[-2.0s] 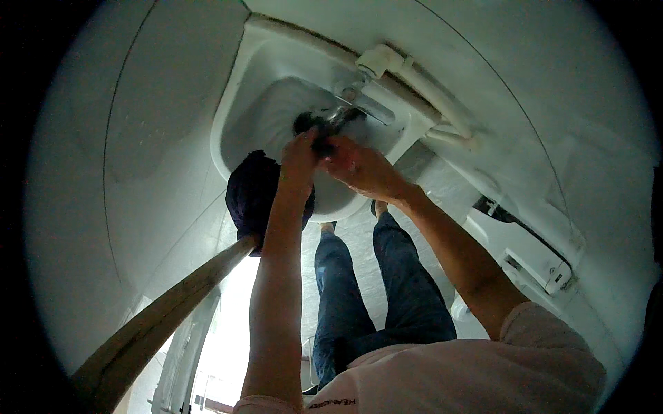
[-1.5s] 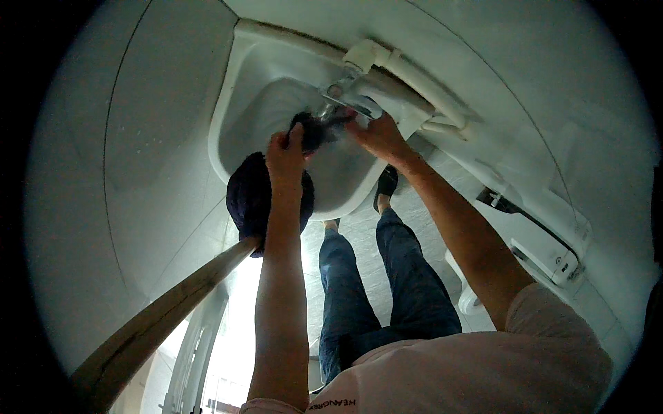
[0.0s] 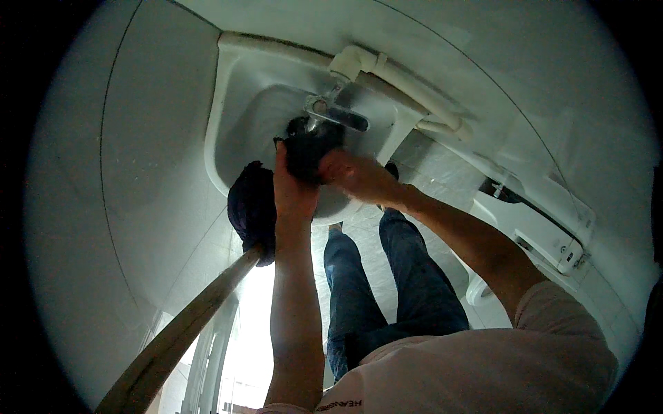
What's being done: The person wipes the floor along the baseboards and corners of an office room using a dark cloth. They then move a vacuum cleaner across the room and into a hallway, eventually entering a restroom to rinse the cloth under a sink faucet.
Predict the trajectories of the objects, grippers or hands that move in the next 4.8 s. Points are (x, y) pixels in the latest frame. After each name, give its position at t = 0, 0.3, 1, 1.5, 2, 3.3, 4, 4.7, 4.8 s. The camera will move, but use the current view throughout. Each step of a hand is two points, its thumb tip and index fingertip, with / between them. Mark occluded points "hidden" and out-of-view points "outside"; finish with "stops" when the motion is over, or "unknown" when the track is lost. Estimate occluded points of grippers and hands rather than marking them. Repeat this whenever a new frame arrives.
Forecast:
dark cloth: (312, 151) (334, 147) (325, 133) (304, 140) (280, 138) (324, 139) (304, 140) (302, 138) (319, 137)
left hand: (288, 142)/(305, 134) (345, 173)/(334, 170) (329, 153)/(328, 147) (252, 160)/(260, 140) (198, 184)/(203, 160) (281, 174)/(279, 148) (218, 175)/(225, 167) (221, 173)/(226, 163) (249, 168)/(254, 157)
right hand: (325, 176)/(324, 163) (335, 131)/(329, 132) (342, 155)/(341, 127) (363, 131)/(355, 110) (382, 115)/(375, 105) (384, 127)/(379, 125) (386, 123)/(376, 116) (372, 142)/(369, 97) (389, 142)/(387, 98)

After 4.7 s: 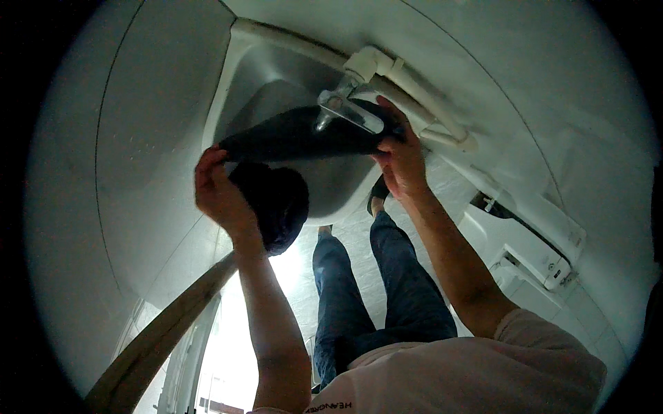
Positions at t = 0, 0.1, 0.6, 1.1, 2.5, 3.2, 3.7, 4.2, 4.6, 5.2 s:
dark cloth: (309, 135) (325, 136) (336, 145) (353, 159) (324, 143) (318, 128) (323, 133) (311, 122) (330, 149) (322, 143)
left hand: (220, 162)/(226, 152) (250, 160)/(257, 149) (334, 184)/(334, 158) (323, 148)/(316, 135) (312, 118)/(308, 115) (306, 116)/(303, 104) (314, 116)/(303, 109) (355, 135)/(348, 125) (327, 133)/(320, 132) (306, 116)/(305, 116)
right hand: (379, 146)/(380, 101) (395, 148)/(397, 104) (357, 163)/(351, 147) (378, 144)/(370, 139) (336, 128)/(325, 132) (336, 118)/(325, 119) (333, 116)/(320, 120) (339, 113)/(320, 123) (337, 115)/(321, 124) (342, 111)/(334, 104)

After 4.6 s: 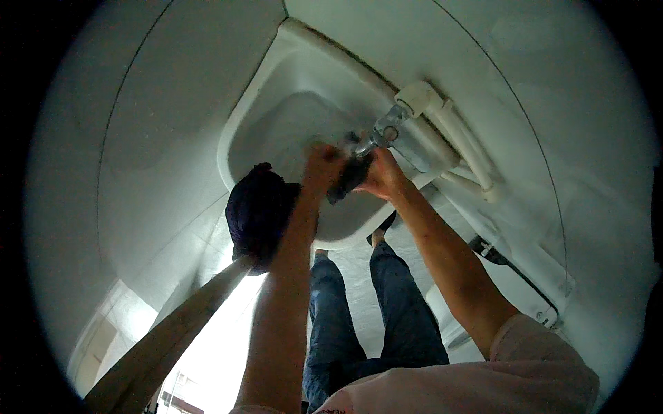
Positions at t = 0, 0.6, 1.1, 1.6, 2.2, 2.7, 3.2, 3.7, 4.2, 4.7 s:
dark cloth: (350, 174) (342, 166) (348, 169) (355, 176) (363, 186) (324, 166) (349, 169) (346, 165) (372, 158) (394, 174)
left hand: (351, 157)/(343, 155) (331, 135)/(329, 135) (357, 137)/(344, 121) (381, 152)/(366, 140) (365, 150)/(353, 137) (378, 163)/(362, 150) (341, 145)/(332, 139) (329, 120)/(317, 124) (352, 178)/(351, 138) (349, 166)/(344, 151)
right hand: (364, 141)/(345, 147) (369, 137)/(361, 129) (375, 145)/(364, 147) (355, 149)/(343, 159) (351, 141)/(335, 145) (360, 136)/(343, 139) (370, 137)/(348, 145) (358, 156)/(360, 137) (386, 178)/(382, 165) (453, 217)/(455, 208)

